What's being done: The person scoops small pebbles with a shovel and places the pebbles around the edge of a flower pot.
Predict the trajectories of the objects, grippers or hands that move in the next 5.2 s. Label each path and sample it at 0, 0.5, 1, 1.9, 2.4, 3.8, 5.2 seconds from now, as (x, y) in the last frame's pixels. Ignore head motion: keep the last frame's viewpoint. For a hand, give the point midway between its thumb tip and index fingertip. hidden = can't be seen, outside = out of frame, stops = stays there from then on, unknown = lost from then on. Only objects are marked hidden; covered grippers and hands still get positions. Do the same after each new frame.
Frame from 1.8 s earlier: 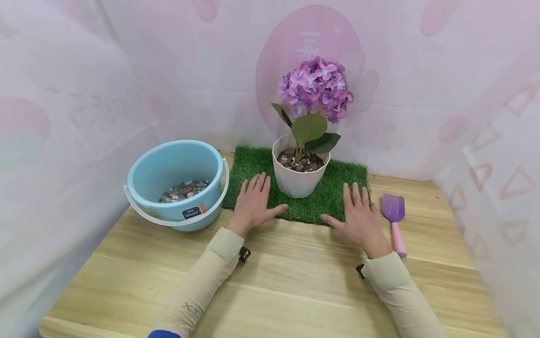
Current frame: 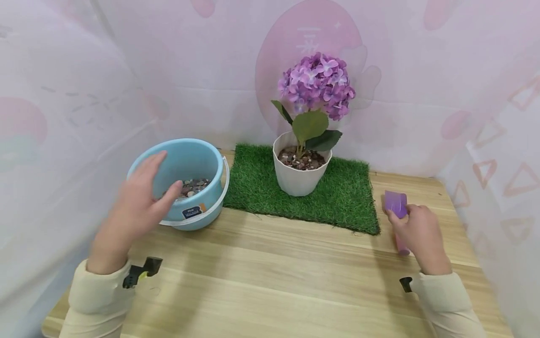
light blue plastic bucket: (177, 183) (177, 183) (177, 183) (178, 183) (178, 183) (180, 186) (199, 205)
purple shovel with pink handle: (397, 213) (397, 213) (402, 217) (405, 216) (401, 214) (398, 203) (382, 195)
left hand: (169, 167) (129, 157) (126, 152) (135, 154) (138, 155) (140, 163) (155, 180)
right hand: (387, 214) (395, 225) (391, 234) (393, 231) (394, 227) (399, 218) (396, 211)

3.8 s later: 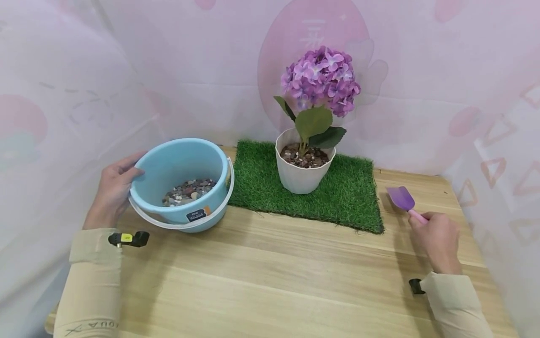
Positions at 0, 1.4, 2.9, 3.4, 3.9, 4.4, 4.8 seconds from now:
light blue plastic bucket: (181, 184) (200, 203) (240, 212) (249, 209) (255, 209) (257, 210) (260, 213)
purple shovel with pink handle: (408, 207) (402, 201) (395, 188) (392, 179) (381, 167) (360, 157) (331, 159)
left hand: (141, 160) (156, 177) (191, 185) (200, 181) (204, 182) (205, 185) (206, 190)
right hand: (404, 217) (401, 210) (398, 199) (394, 189) (387, 177) (367, 166) (342, 166)

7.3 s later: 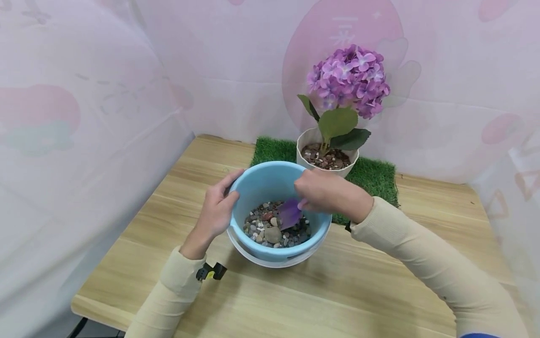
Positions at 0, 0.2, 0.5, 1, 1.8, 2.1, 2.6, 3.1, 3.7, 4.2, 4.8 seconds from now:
purple shovel with pink handle: (296, 210) (292, 211) (287, 211) (277, 211) (272, 221) (273, 217) (276, 209) (285, 204) (300, 194) (313, 190) (329, 178)
scoop of small pebbles: hidden hidden hidden hidden (255, 224) (252, 223) (251, 212) (258, 205) (272, 193) (285, 187) (300, 172)
right hand: (297, 207) (294, 209) (289, 207) (279, 209) (269, 217) (272, 214) (282, 207) (292, 204) (309, 195) (322, 192) (339, 181)

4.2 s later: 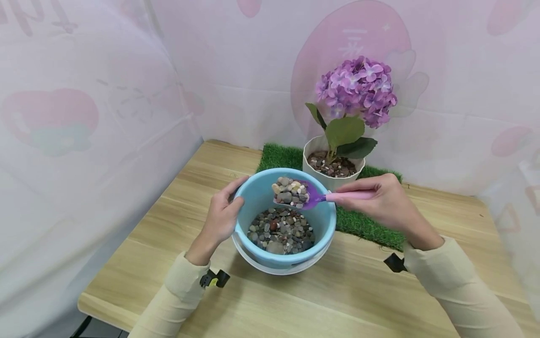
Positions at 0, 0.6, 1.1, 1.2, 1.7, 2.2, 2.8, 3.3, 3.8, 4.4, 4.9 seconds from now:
purple shovel with pink handle: (319, 196) (335, 185) (346, 176) (349, 175) (357, 166) (353, 164) (343, 164) (339, 164) (338, 158) (339, 156) (344, 159)
scoop of small pebbles: (291, 192) (306, 178) (318, 169) (322, 167) (333, 157) (331, 155) (324, 160) (322, 161) (323, 156) hidden hidden
right hand: (328, 199) (346, 189) (358, 180) (359, 179) (366, 171) (356, 167) (344, 166) (339, 165) (340, 158) (341, 156) (346, 161)

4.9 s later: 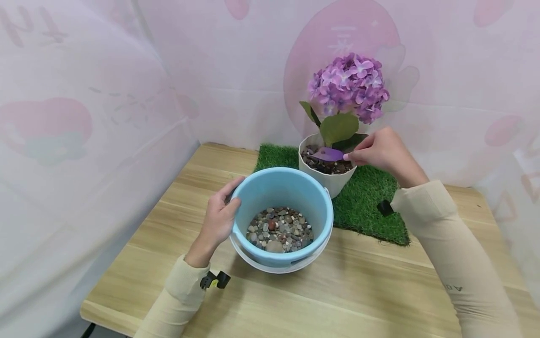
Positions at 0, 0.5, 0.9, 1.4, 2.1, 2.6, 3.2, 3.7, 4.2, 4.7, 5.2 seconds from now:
purple shovel with pink handle: (339, 156) (344, 155) (347, 158) (350, 151) (330, 171) (319, 186) (308, 199) (298, 211) (293, 217) (288, 217) (275, 224)
right hand: (340, 158) (344, 161) (347, 162) (353, 155) (337, 174) (322, 188) (310, 200) (301, 209) (293, 213) (289, 214) (272, 222)

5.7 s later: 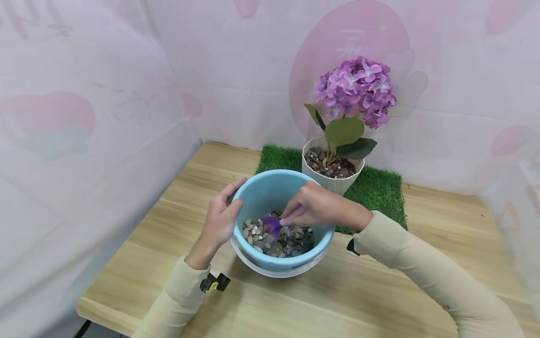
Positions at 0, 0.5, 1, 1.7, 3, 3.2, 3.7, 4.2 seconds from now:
purple shovel with pink handle: (277, 224) (281, 218) (284, 213) (296, 204) (332, 199) (340, 202) (359, 200) (373, 189)
scoop of small pebbles: (256, 232) (255, 224) (256, 218) (268, 204) (306, 196) (312, 197) (333, 193) (346, 180)
right hand: (276, 223) (286, 217) (292, 213) (304, 206) (344, 202) (351, 204) (372, 204) (384, 194)

